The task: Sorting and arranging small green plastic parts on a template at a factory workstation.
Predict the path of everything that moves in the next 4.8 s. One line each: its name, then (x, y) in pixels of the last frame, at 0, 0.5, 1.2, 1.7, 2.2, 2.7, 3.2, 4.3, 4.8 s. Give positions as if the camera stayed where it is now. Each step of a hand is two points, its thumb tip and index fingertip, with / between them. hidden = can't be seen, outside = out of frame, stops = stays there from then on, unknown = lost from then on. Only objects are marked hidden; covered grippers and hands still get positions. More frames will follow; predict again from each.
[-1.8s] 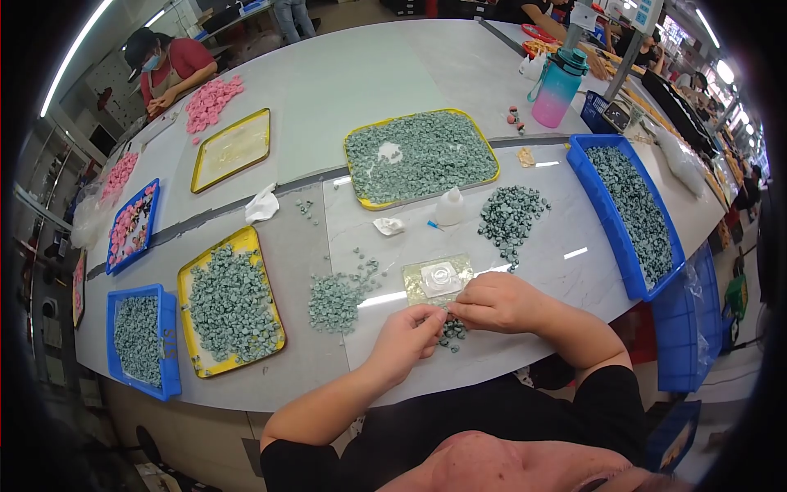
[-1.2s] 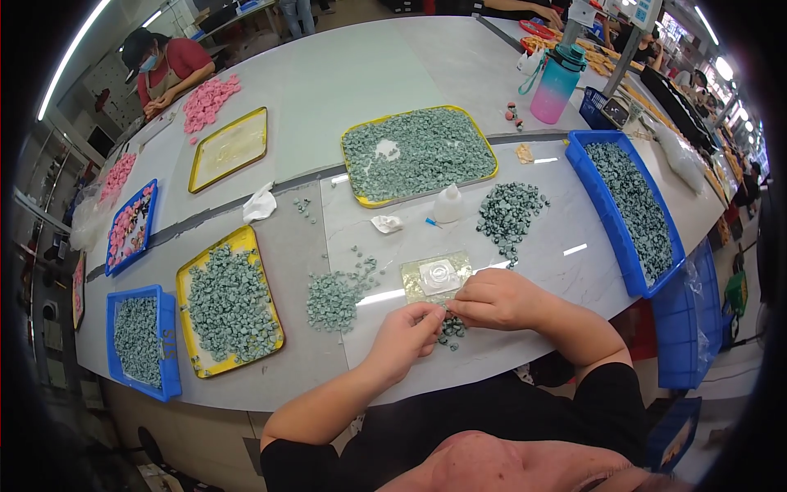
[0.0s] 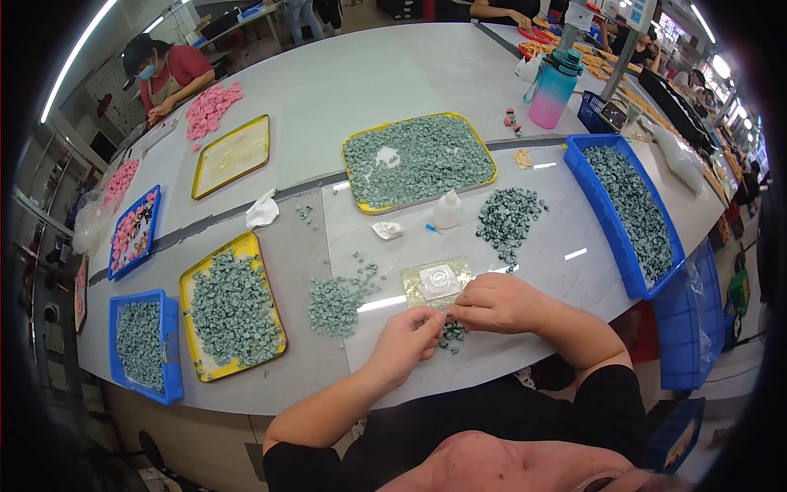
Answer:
small dark green plastic cap: (445, 310) (449, 312) (454, 259) (445, 262) (427, 268) (422, 269) (427, 266) (405, 292) (400, 294)
right hand: (469, 321)/(454, 311) (472, 323)/(457, 313) (464, 272)/(460, 263) (453, 267)/(450, 259) (449, 278)/(435, 266) (443, 278)/(429, 265) (433, 269)/(432, 270) (416, 303)/(410, 291) (415, 300)/(409, 291)

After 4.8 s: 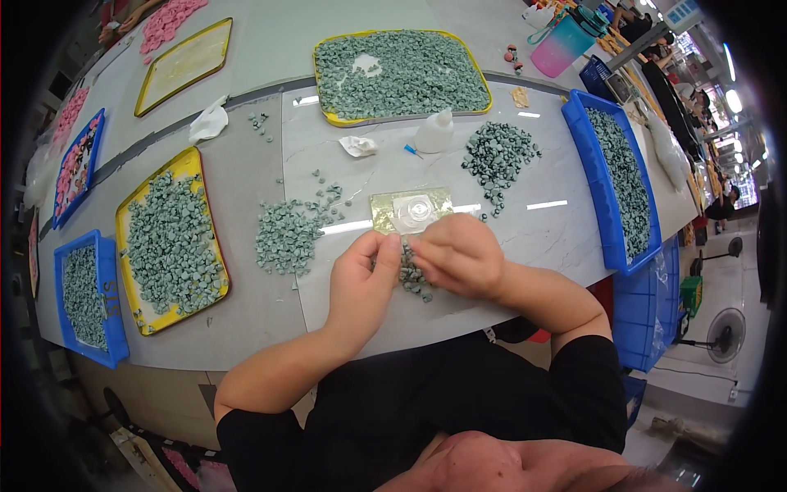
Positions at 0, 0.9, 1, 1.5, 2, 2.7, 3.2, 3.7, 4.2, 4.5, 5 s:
small dark green plastic cap: (406, 242) (444, 258) (435, 264) (439, 256) (464, 253) (510, 248) (515, 246) (504, 244) (505, 244) (503, 245) (498, 244)
small pale green plastic insert: (402, 240) (432, 259) (431, 260) (435, 254) (457, 251) hidden hidden hidden hidden hidden (484, 247)
left hand: (397, 238)/(396, 260) (419, 259)/(433, 274) (421, 259)/(435, 279) (428, 257)/(436, 264) (454, 253)/(460, 263) (496, 253)/(500, 242) (499, 248)/(497, 245) (483, 252)/(481, 244) stops
right hand: (426, 252)/(422, 239) (460, 260)/(449, 246) (451, 271)/(442, 256) (458, 271)/(452, 255) (480, 269)/(477, 253) (523, 264)/(522, 250) (526, 264)/(528, 247) (517, 263)/(517, 246) stops

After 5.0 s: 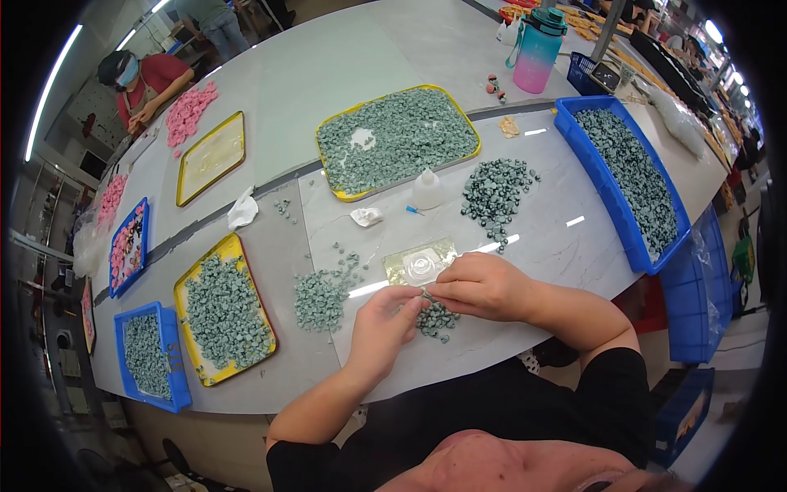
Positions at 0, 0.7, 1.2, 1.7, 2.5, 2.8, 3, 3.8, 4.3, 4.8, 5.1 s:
small dark green plastic cap: (425, 292) (420, 288) (412, 292) (396, 299) (419, 298) (427, 303) (433, 306) (423, 259) (405, 263) (401, 272) (393, 280)
small pale green plastic insert: (423, 294) (416, 291) (415, 295) (399, 301) (419, 300) (426, 304) (431, 306) (406, 286) hidden hidden hidden
left hand: (417, 301)/(419, 291) (405, 299)/(415, 291) (411, 303)/(422, 295) (396, 308)/(402, 301) (417, 310)/(422, 300) (425, 314)/(429, 303) (431, 317)/(432, 301) (402, 290)/(400, 282) (381, 284)/(387, 290) (373, 281)/(381, 304) (373, 282)/(381, 308)
right hand: (446, 303)/(437, 292) (439, 294)/(427, 283) (432, 304)/(419, 292) (423, 311)/(404, 299) (444, 310)/(427, 299) (455, 317)/(437, 307) (462, 319)/(445, 308) (447, 270)/(431, 258) (430, 274)/(412, 263) (410, 276)/(408, 271) (400, 282)/(402, 284)

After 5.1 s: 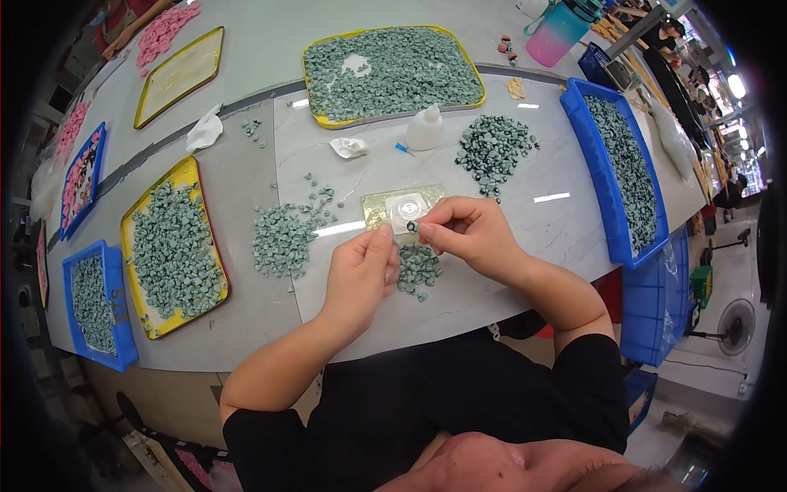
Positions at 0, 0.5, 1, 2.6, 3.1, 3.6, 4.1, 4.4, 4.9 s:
small dark green plastic cap: (412, 226) (397, 238) (381, 251) (413, 250) (417, 251) hidden hidden hidden hidden
small pale green plastic insert: hidden (393, 237) (379, 249) (410, 253) (414, 252) hidden hidden hidden hidden
left hand: (385, 225)/(391, 261) (386, 227)/(385, 263) (365, 240)/(377, 272) (401, 259)/(411, 278) (405, 258)/(414, 275) (414, 262)/(416, 285) (470, 286)/(469, 298) (502, 312)/(506, 291) (522, 287)/(527, 302)
right hand: (422, 230)/(422, 233) (413, 251)/(410, 241) (392, 268)/(392, 258) (427, 260)/(423, 245) (430, 261)/(428, 248) (491, 188)/(477, 174) (532, 210)/(525, 197) (540, 226)/(537, 210) (570, 304)/(574, 291)

